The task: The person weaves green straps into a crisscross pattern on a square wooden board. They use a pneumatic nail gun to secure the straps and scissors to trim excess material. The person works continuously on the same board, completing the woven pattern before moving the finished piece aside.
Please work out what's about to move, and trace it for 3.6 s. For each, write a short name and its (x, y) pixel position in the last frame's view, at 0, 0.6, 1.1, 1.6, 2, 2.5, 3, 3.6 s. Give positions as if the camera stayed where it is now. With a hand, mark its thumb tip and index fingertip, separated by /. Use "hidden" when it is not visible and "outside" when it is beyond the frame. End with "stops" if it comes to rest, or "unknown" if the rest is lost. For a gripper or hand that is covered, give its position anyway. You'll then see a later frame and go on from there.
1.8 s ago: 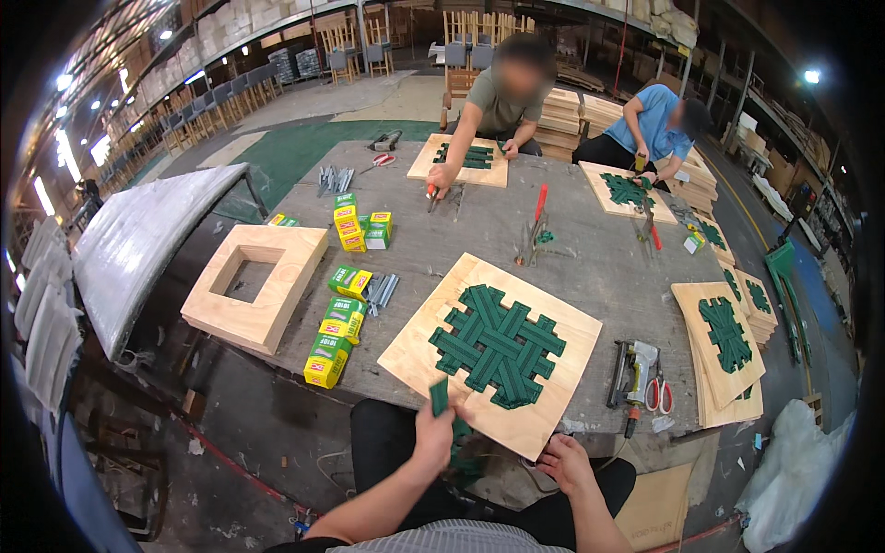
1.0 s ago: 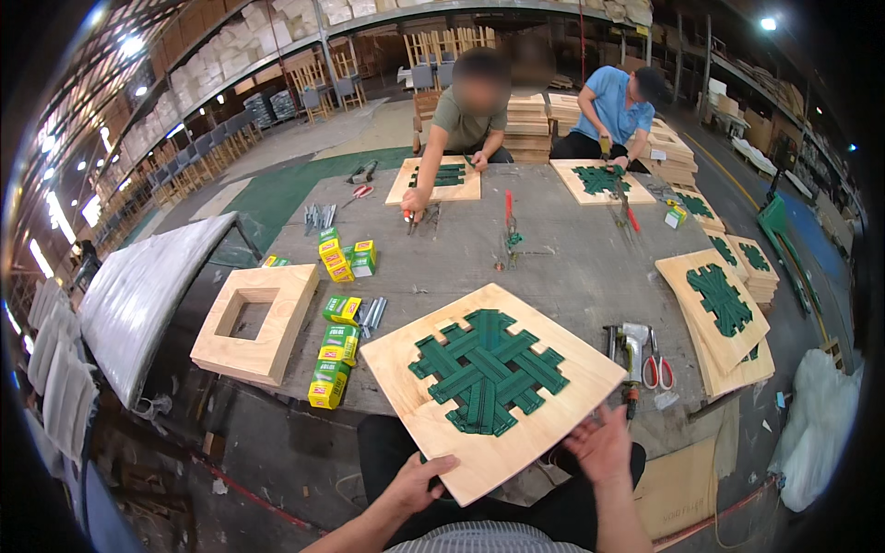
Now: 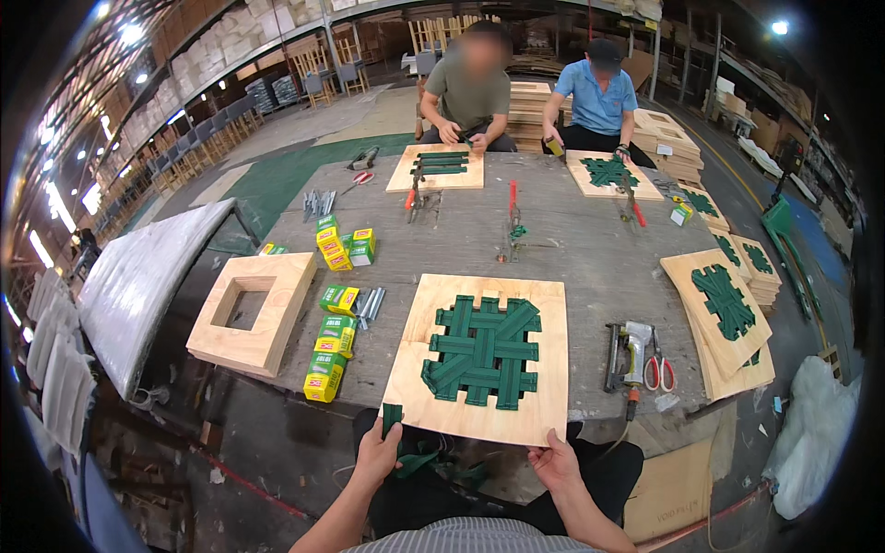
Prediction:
long green webbing strap: (393, 422) (461, 411) (475, 423) (475, 423) (472, 417) (476, 418) (473, 412) (489, 374)
red-handled toggle clamp: (512, 220) (512, 220) (512, 220) (512, 220) (529, 251) (510, 246) stops
left hand: (398, 427)/(400, 420) (486, 360)/(489, 346) (496, 383)/(502, 361) (493, 396)/(505, 365) (490, 405)/(503, 369) (490, 389)/(496, 363) (497, 359)/(506, 362) (482, 303)/(506, 296)
right hand: (551, 426)/(541, 423) (546, 426)/(536, 422) (605, 392)/(603, 389) (494, 171)/(503, 160) (485, 202)/(500, 190) (543, 236)/(556, 217) (535, 415)/(538, 395) (487, 466)/(490, 418)

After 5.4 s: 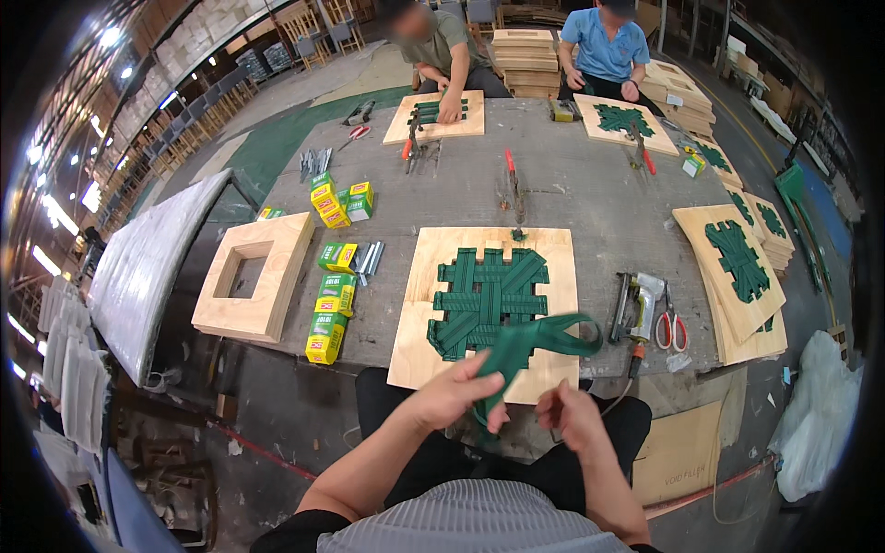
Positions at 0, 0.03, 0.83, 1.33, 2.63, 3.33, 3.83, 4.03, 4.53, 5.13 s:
long green webbing strap: (523, 346) (517, 359) (524, 402) (481, 364) (542, 344) (548, 342) (547, 342) (546, 344) (546, 345) (530, 339)
left hand: (495, 378)/(513, 375) (506, 387)/(520, 388) (499, 367)/(532, 364) (452, 306)/(458, 302) (478, 292)/(476, 290) (471, 291)/(473, 290) (474, 288)/(471, 292) (473, 289)/(471, 291) (475, 288)/(472, 286) (452, 244)/(447, 240)
right hand: (579, 366)/(555, 385) (572, 374)/(544, 394) (512, 418)/(498, 428) (510, 432)/(505, 429) (489, 329)/(489, 320) (492, 290)/(483, 304) (494, 285)/(478, 302) (496, 283)/(477, 302) (498, 283)/(481, 297) (566, 380)/(583, 365)

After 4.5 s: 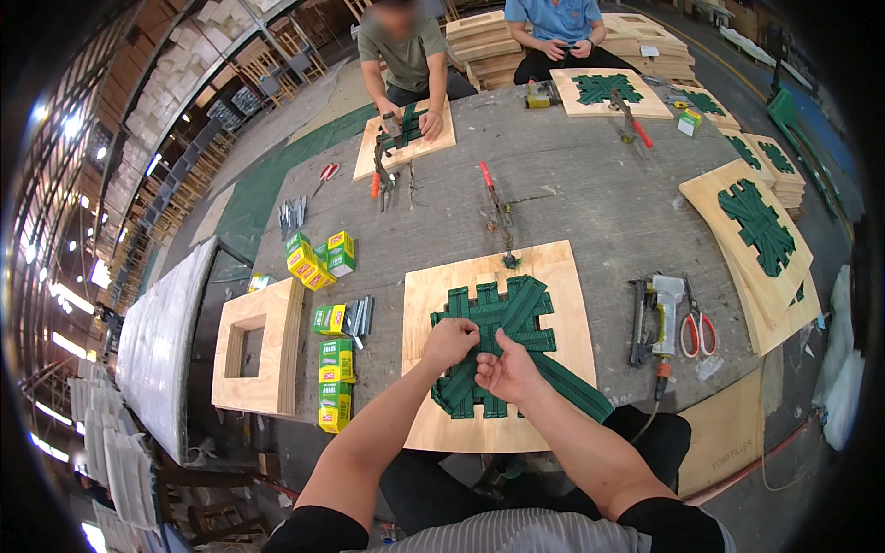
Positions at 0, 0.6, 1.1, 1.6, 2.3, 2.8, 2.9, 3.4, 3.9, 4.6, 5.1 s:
long green webbing strap: (563, 382) (544, 381) (544, 386) (537, 384) (535, 380) (529, 386) (529, 386) (534, 385) (541, 382) (553, 389) (550, 382)
pneumatic nail gun: (657, 318) (657, 318) (657, 318) (657, 318) (657, 318) (657, 318) (657, 318) (657, 318) (657, 318) (657, 318) (661, 296)
left hand: (478, 335)/(475, 332) (444, 295)/(438, 290) (462, 320)/(461, 307) (430, 287)/(431, 287) (432, 302)/(442, 308) (447, 312)/(450, 317) (449, 314)/(450, 317) (440, 319)/(438, 319) (443, 324)/(438, 311) (451, 324)/(443, 309) (454, 328)/(445, 307)
right hand: (501, 327)/(484, 347) (588, 417)/(605, 397) (590, 435)/(605, 427) (583, 423)/(595, 423) (510, 335)/(511, 327) (456, 308)/(452, 300) (457, 308)/(453, 301) (448, 305)/(446, 302) (449, 297)/(450, 294) (656, 289)/(666, 290) (654, 291)/(660, 278)

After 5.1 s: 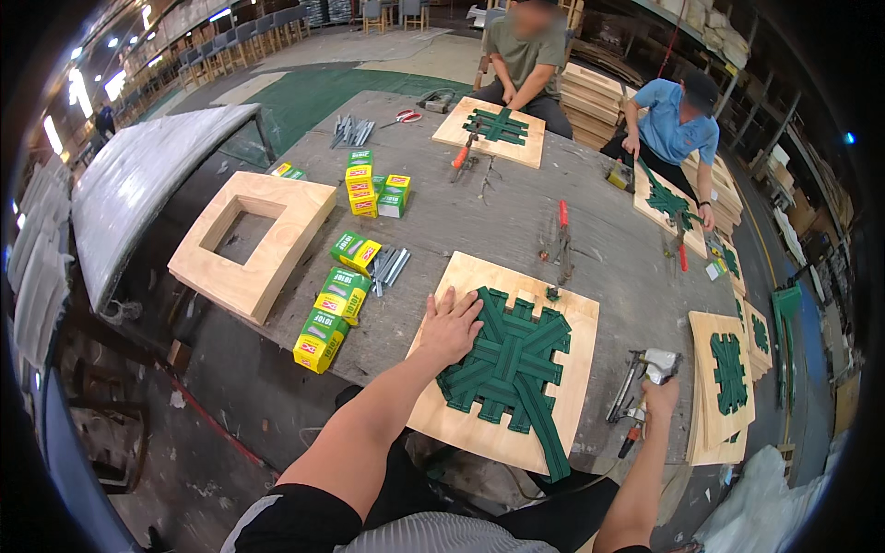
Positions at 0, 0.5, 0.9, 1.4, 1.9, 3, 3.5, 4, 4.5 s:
pneumatic nail gun: (646, 383) (523, 306) (510, 305) (509, 306) (500, 308) (510, 308) (611, 350) (620, 391) (623, 394)
left hand: (475, 322)/(473, 299) (479, 324)/(477, 301) (480, 325)/(478, 302) (480, 325)/(478, 301) (476, 324)/(475, 307) (473, 323)/(475, 308) (470, 325)/(472, 311) (455, 403)/(457, 382) (445, 381)/(439, 358)
right hand: (640, 377)/(648, 370) (506, 294)/(510, 291) (487, 298)/(493, 294) (487, 302)/(492, 297) (481, 305)/(487, 300) (487, 303)/(494, 298) (607, 329)/(608, 329) (623, 390)/(630, 394) (518, 466)/(533, 460)

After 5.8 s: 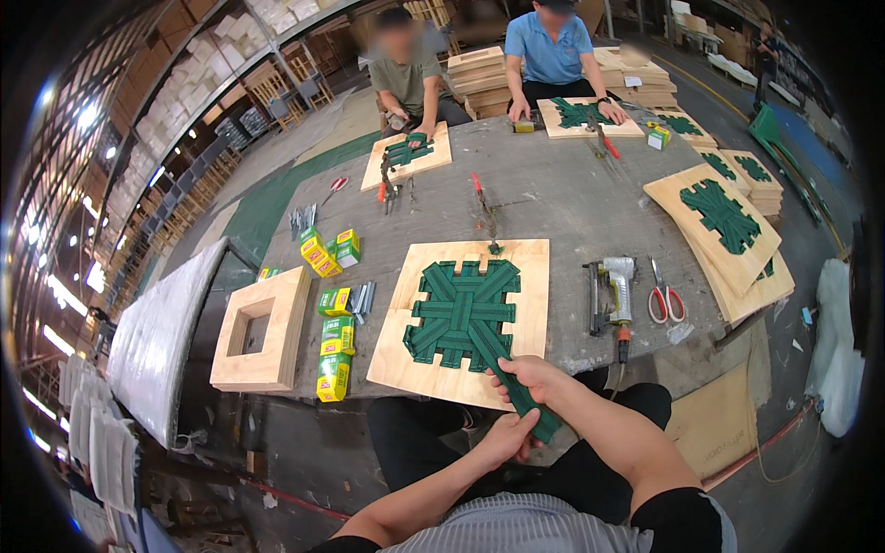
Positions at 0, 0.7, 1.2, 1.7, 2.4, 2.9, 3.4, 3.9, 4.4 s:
long green webbing strap: (503, 371) (520, 381) (524, 387) (515, 384) (506, 372) (498, 373) (503, 368) (502, 365) (498, 361)
pneumatic nail gun: (613, 292) (613, 292) (613, 292) (613, 292) (613, 292) (613, 292) (610, 295) (544, 365) (538, 376)
left hand: (534, 409)/(536, 429) (496, 371)/(499, 352) (496, 371)/(496, 356) (497, 383)/(501, 371) (547, 415)/(556, 397) (546, 414)/(553, 400) (554, 413)/(554, 396) (554, 407)/(553, 387) (552, 408)/(551, 384)
right hand: (500, 359)/(489, 375) (530, 413)/(525, 431) (541, 434)/(538, 452) (538, 425)/(540, 441) (538, 427)/(535, 433) (604, 336)/(612, 337) (609, 291)/(614, 288) (532, 368)/(535, 362) (523, 385)/(528, 378)

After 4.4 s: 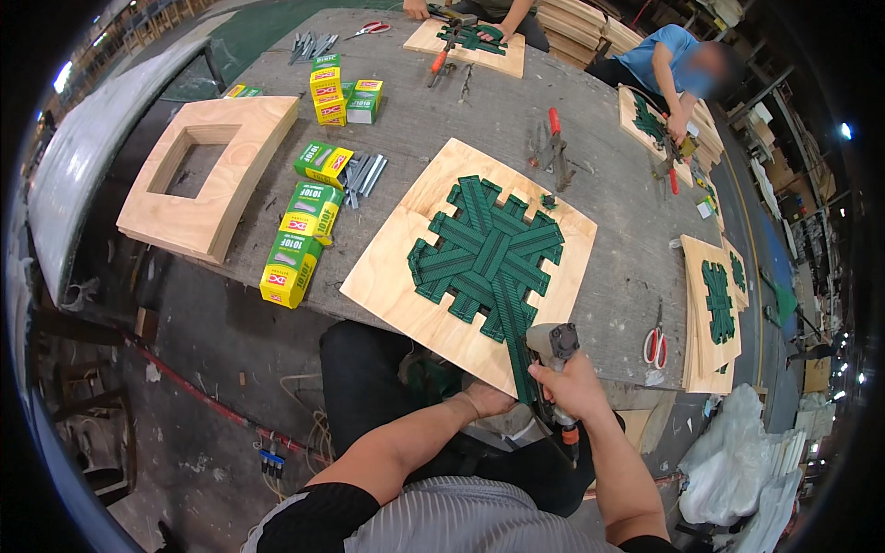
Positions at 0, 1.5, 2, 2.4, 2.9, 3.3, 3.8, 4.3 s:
long green webbing strap: (514, 332) (485, 342) (485, 341) (485, 343) (485, 342) (511, 324) (505, 331) (524, 326)
pneumatic nail gun: (553, 369) (563, 376) (556, 366) (550, 367) (545, 369) (616, 339) (626, 336) (626, 336)
left hand: (527, 392)/(537, 369) (512, 298)/(514, 312) (520, 291)/(522, 302) (521, 290)/(523, 301) (521, 290)/(521, 301) (520, 341)/(499, 344) (509, 347)/(495, 351) (527, 347)/(510, 349)
right hand: (534, 372)/(538, 365) (545, 370)/(548, 362) (534, 363)/(538, 359) (529, 368)/(533, 361) (528, 369)/(532, 362) (614, 311)/(608, 316) (623, 325)/(622, 334) (654, 349)/(673, 327)

